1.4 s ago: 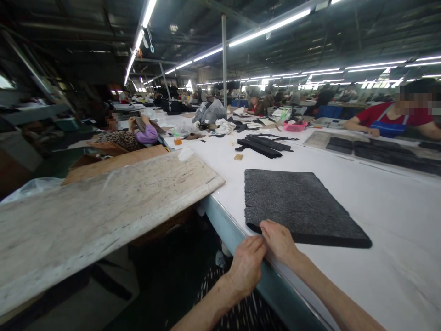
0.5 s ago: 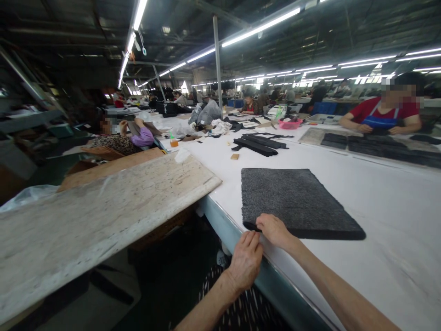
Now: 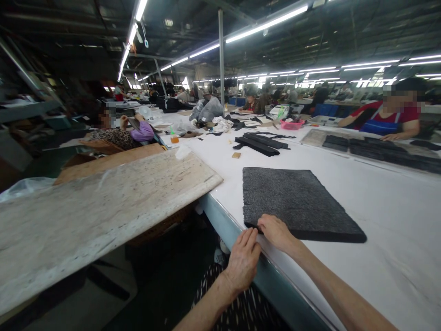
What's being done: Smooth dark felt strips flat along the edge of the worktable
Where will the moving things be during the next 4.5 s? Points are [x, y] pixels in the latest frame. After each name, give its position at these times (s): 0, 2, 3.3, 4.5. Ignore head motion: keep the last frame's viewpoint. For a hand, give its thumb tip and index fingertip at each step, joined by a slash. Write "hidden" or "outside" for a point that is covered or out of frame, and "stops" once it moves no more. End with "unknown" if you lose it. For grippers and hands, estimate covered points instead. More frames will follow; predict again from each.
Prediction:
dark felt strip: [306, 235] hidden [354, 276] [354, 275]
left hand: [252, 251]/[260, 245] [259, 230]/[270, 224] [274, 245]/[278, 251] [276, 258]/[279, 256]

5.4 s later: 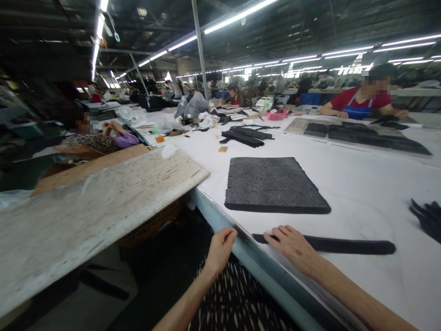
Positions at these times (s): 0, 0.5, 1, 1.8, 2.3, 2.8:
dark felt strip: [324, 245] [301, 239] [287, 244] [266, 249] [257, 251] [252, 251]
left hand: [235, 232]/[240, 237] [243, 234]/[242, 242] [233, 241]/[230, 249] [225, 248]/[219, 256] [240, 241]/[241, 248] [256, 246]/[253, 254]
right hand: [278, 241]/[265, 236] [267, 239]/[259, 238] [289, 245]/[276, 242] [280, 246]/[271, 245] [270, 247]/[265, 249] [287, 243]/[277, 242]

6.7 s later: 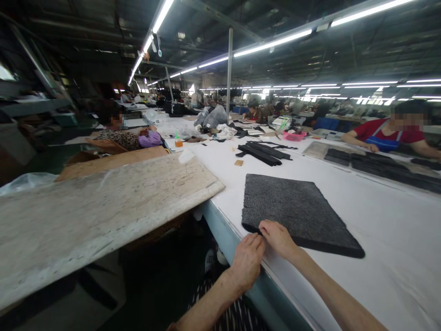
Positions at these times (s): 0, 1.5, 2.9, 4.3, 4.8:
dark felt strip: [302, 243] outside [342, 283] [348, 288] [322, 274]
left hand: [258, 252]/[267, 247] [253, 240]/[264, 236] [270, 257]/[276, 260] [254, 263]/[266, 269] [262, 261]/[258, 272]
right hand: [264, 228]/[262, 235] outside [291, 262]/[286, 265] [299, 273]/[286, 267] [275, 275]/[269, 270]

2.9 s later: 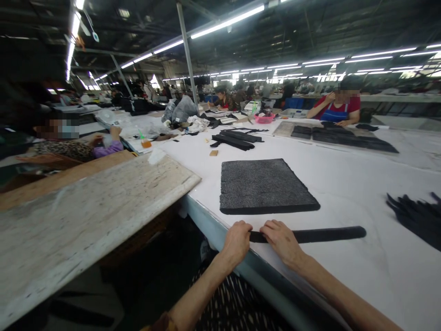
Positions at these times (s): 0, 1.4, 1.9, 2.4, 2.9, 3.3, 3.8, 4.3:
dark felt strip: [303, 236] [308, 238] [288, 235] [281, 244] [263, 252] [250, 257] [249, 262] [261, 257]
left hand: [247, 232]/[253, 234] [233, 242]/[244, 244] [240, 239]/[239, 248] [228, 246]/[226, 255] [215, 253]/[213, 263] [212, 261]/[206, 271] [244, 253]/[245, 262] [255, 254]/[254, 262]
right hand: [266, 232]/[261, 236] [272, 239]/[262, 237] [253, 247]/[247, 244] [279, 242]/[269, 242] [285, 246]/[274, 246] [265, 252]/[259, 255] [263, 254]/[258, 256] [290, 248]/[281, 248]

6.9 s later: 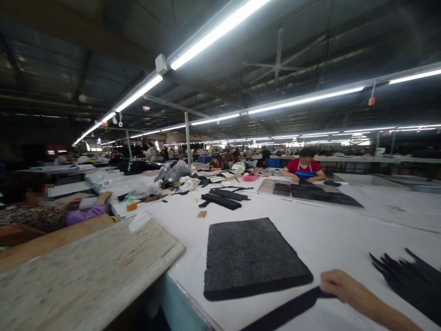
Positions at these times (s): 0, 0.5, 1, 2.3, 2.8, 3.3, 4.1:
dark felt strip: [260, 289] [260, 289] [260, 289] [258, 288] hidden hidden [306, 327]

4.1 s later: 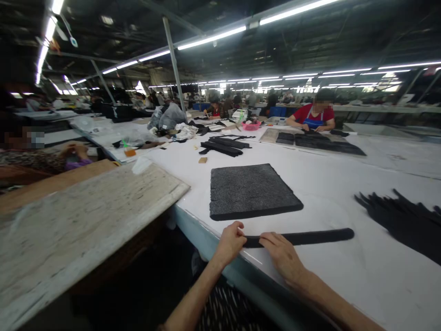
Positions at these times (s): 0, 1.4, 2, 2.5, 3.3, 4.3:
dark felt strip: [296, 239] [289, 238] [296, 240] [277, 240] [263, 255] [240, 267]
left hand: [242, 240]/[245, 229] [236, 252]/[240, 249] [221, 245]/[231, 247] [227, 247]/[227, 256] [213, 264]/[211, 273] [237, 260]/[237, 271]
right hand: [266, 244]/[257, 244] [251, 244]/[247, 245] [257, 246]/[249, 245] [240, 253]/[235, 251] [272, 252]/[261, 253] [253, 260]/[248, 263]

